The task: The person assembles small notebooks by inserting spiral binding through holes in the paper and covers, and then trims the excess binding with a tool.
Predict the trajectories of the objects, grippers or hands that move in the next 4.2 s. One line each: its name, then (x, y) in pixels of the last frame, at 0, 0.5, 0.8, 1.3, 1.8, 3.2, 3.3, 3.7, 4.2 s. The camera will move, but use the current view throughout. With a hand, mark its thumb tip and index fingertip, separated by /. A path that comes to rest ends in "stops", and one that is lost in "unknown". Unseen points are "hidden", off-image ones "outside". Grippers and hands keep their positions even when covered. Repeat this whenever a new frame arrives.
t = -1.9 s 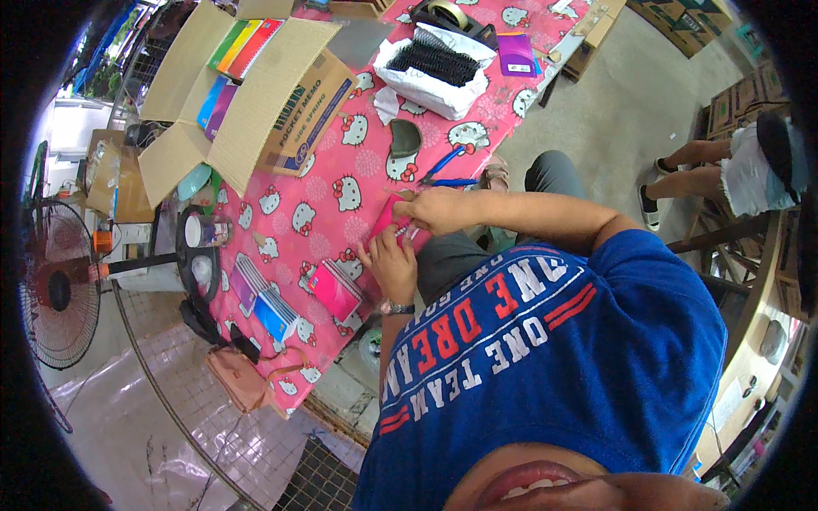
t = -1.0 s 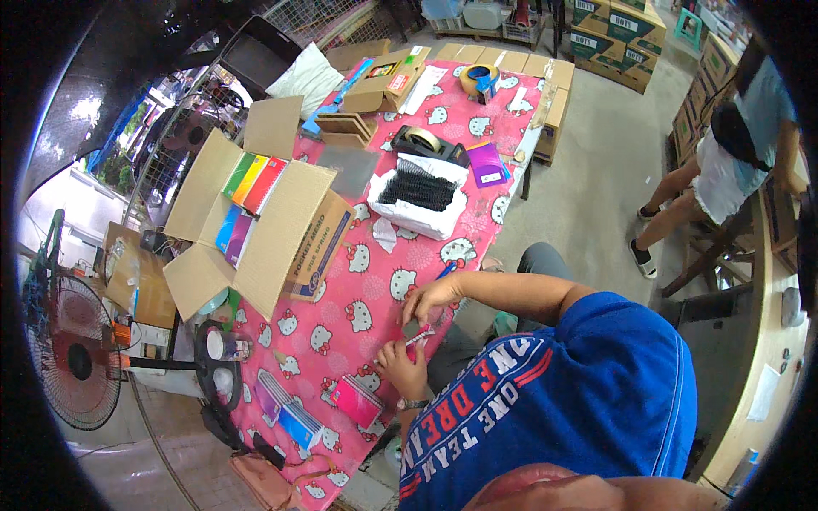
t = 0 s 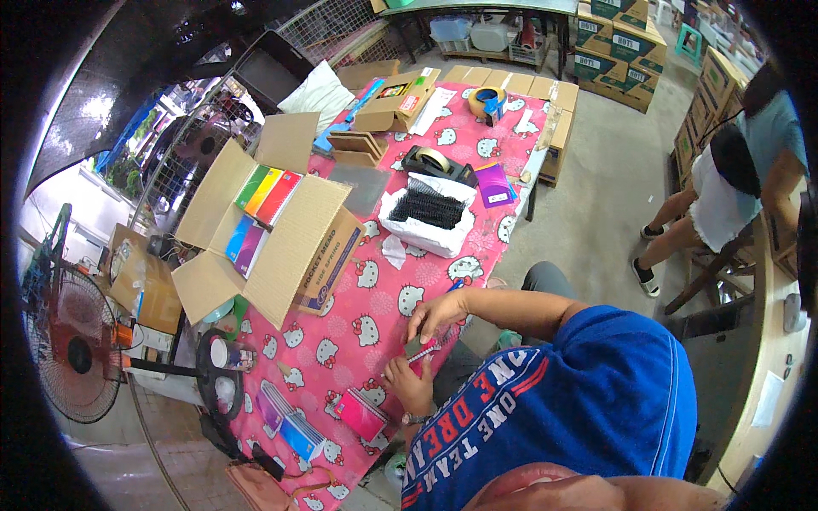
blue-handled cutting pliers: (455, 287) (455, 287) (455, 287) (455, 287) (455, 287) (408, 379) (407, 379) (415, 382) (440, 313)
dark green rubber pad: (415, 346) (415, 348) (414, 341) (402, 350) (396, 354) (414, 291) stops
pink pocket notebook: (419, 359) (420, 359) (421, 355) (417, 361) (414, 362) (402, 354) (401, 353) (400, 353) (350, 412)
black spiral coil: (426, 351) (425, 351) (424, 346) (420, 349) (416, 352) (395, 351) (394, 350) (395, 349) (369, 403)
left hand: (427, 357)/(404, 358) (428, 358)/(403, 359) (414, 360)/(399, 356) (409, 363)/(394, 357) (407, 364)/(393, 362) (395, 377)/(389, 372) (397, 379)/(389, 372) (396, 377)/(393, 373) (352, 432)/(345, 432)
right hand: (422, 344)/(409, 346) (423, 348)/(411, 346) (423, 344)/(409, 344) (419, 351)/(404, 349) (414, 355)/(399, 354) (427, 383)/(405, 364) (427, 383)/(404, 364) (417, 385)/(414, 377) (460, 304)/(445, 291)

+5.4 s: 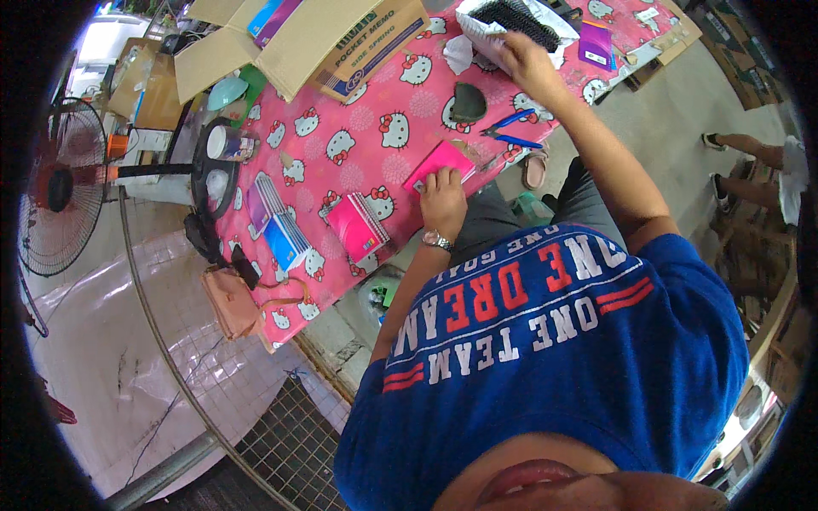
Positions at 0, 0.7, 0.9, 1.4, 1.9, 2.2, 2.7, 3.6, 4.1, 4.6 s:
dark green rubber pad: (468, 103) (468, 103) (468, 103) (468, 103) (468, 103) (460, 112) (453, 157) (442, 157) (430, 164) (424, 169)
pink pocket notebook: (438, 167) (446, 171) (446, 171) (437, 171) (439, 173) (438, 174) (448, 179) (438, 184) (438, 189) (436, 190)
black spiral coil: (492, 49) (466, 154) (468, 155) (463, 160) (458, 170) (465, 169) (470, 169) (455, 172) (447, 178) (439, 181)
left hand: (464, 188)/(455, 173) (438, 174)/(431, 165) (443, 172)/(432, 164) (452, 175)/(445, 163) (450, 177)/(442, 167) (449, 179)/(441, 169) (451, 181)/(436, 172) (422, 187)/(412, 181) (422, 189)/(411, 182) (423, 191)/(405, 178)
right hand: (497, 50)/(492, 37) (477, 156)/(463, 149) (476, 162)/(462, 153) (474, 168)/(456, 152) (456, 164)/(445, 143) (470, 128)/(458, 108) (464, 161)/(450, 156) (455, 164)/(437, 161) (440, 173)/(426, 168) (437, 179)/(420, 173)

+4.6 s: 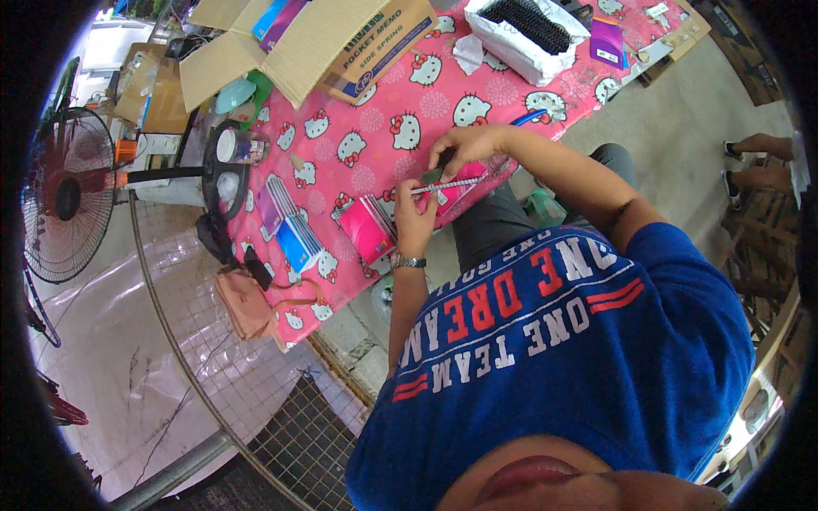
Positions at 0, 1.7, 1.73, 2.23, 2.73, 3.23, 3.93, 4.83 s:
blue-handled cutting pliers: (527, 119) (491, 169) (483, 174) (434, 201) (448, 200) (523, 133) stops
dark green rubber pad: (435, 174) (472, 104) stops
pink pocket notebook: (447, 194) (439, 173) (439, 173) (432, 172) (414, 176) (370, 235) stops
black spiral coil: (450, 184) (436, 159) (436, 159) (433, 162) (414, 169) (384, 227) stops
left hand: (434, 194)/(416, 181) (421, 185)/(412, 182) (420, 185)/(411, 182) (417, 195)/(412, 184) (403, 200)/(398, 192) (360, 213)/(345, 200) (377, 221)/(358, 208) (441, 186)/(441, 169)
right hand: (447, 183)/(430, 177) (493, 178)/(485, 151) (487, 184)/(479, 156) (449, 209)/(437, 182) (457, 205)/(450, 184) (511, 80)/(505, 59) (530, 31)/(528, 24) (490, 162)/(471, 153)

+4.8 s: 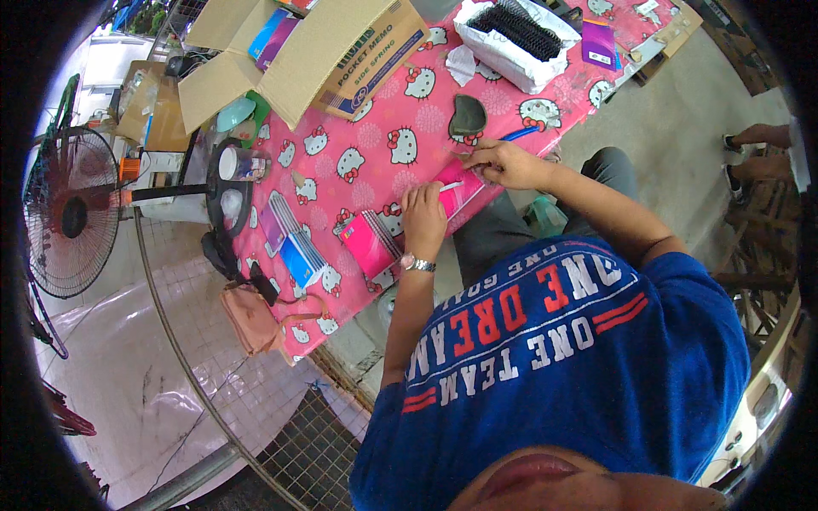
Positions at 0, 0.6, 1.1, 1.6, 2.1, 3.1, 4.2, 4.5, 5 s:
dark green rubber pad: (467, 116) (467, 116) (467, 116) (467, 116) (461, 133) (457, 176) (444, 183) (441, 183) (469, 117)
black spiral coil: (473, 172) (474, 172) (474, 177) (472, 187) (480, 183) (476, 183) (457, 193) (453, 192) (449, 186)
left hand: (439, 200)/(438, 183) (454, 187)/(448, 180) (463, 190)/(456, 178) (464, 195)/(456, 184) (455, 194)/(443, 185) (441, 200)/(430, 193) (441, 202)/(428, 192) (438, 203)/(426, 193) (430, 200)/(422, 193)
right hand: (486, 173)/(466, 165) (477, 175)/(467, 172) (479, 186)/(467, 174) (475, 192)/(461, 176) (470, 150)/(458, 133) (475, 178)/(459, 175) (457, 185)/(448, 184) (455, 183)/(442, 181) (474, 132)/(462, 116)

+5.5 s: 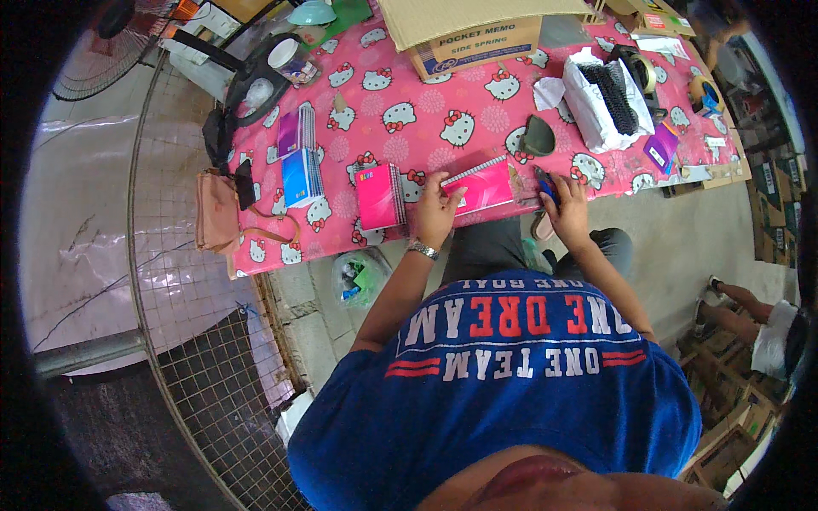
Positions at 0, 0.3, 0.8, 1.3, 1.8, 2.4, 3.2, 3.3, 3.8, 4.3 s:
blue-handled cutting pliers: (546, 187) (506, 204) (480, 211) (472, 208) (545, 182) (558, 178) stops
pink pocket notebook: (477, 184) (476, 185) (476, 183) (477, 179) (380, 190) stops
black spiral coil: (474, 170) (477, 172) (475, 174) (473, 171) (402, 191) (399, 193) stops
black spiral coil: hidden hidden hidden hidden hidden hidden hidden hidden (522, 154) (513, 197)
left hand: (453, 187)/(447, 181) (454, 188)/(447, 180) (448, 197)/(448, 183) (446, 195)/(446, 182) (364, 206)/(358, 204) (442, 144)/(444, 123) (381, 190)/(366, 170) (379, 188)/(364, 168) (487, 211)/(477, 181) (468, 215)/(471, 197)
right hand: (544, 196)/(552, 175) (502, 212)/(504, 184) (475, 222)/(473, 192) (469, 218)/(466, 204) (546, 195)/(550, 174) (604, 99)/(604, 85) (621, 91)/(622, 77) (626, 88)/(623, 78) (531, 155)/(518, 139) (517, 216)/(514, 187)

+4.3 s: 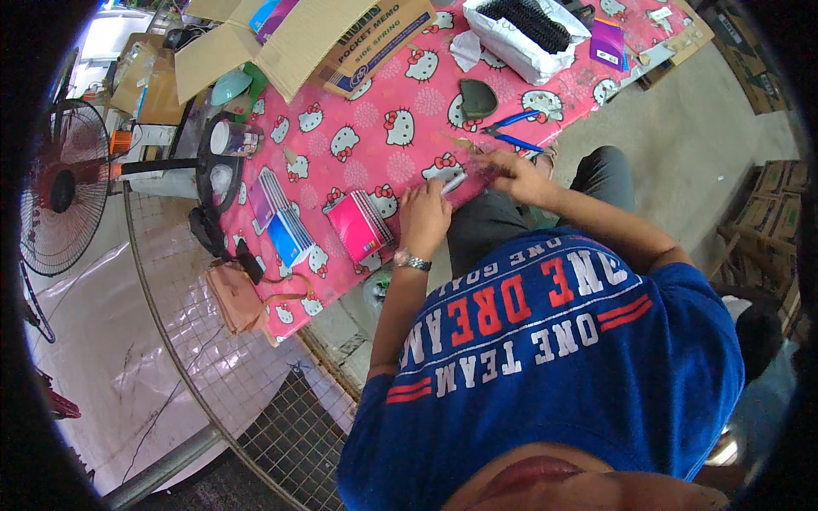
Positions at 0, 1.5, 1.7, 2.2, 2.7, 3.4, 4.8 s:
dark green rubber pad: (477, 98) (477, 98) (477, 98) (477, 98) (471, 112) (450, 181) (439, 182)
black spiral coil: (479, 169) (462, 178) (463, 185) (462, 181) (473, 181) (478, 194) (459, 189)
left hand: (446, 205)/(442, 187) (453, 193)/(445, 180) (456, 195)/(447, 183) (456, 191)/(448, 181) (450, 194)/(441, 185) (451, 201)/(434, 192) (431, 203)/(410, 189)
right hand: (492, 185)/(476, 158) (466, 187)/(449, 171) (468, 191)/(449, 175) (472, 189)/(457, 174) (471, 126)/(457, 104) (463, 193)/(446, 183) (446, 192)/(429, 187)

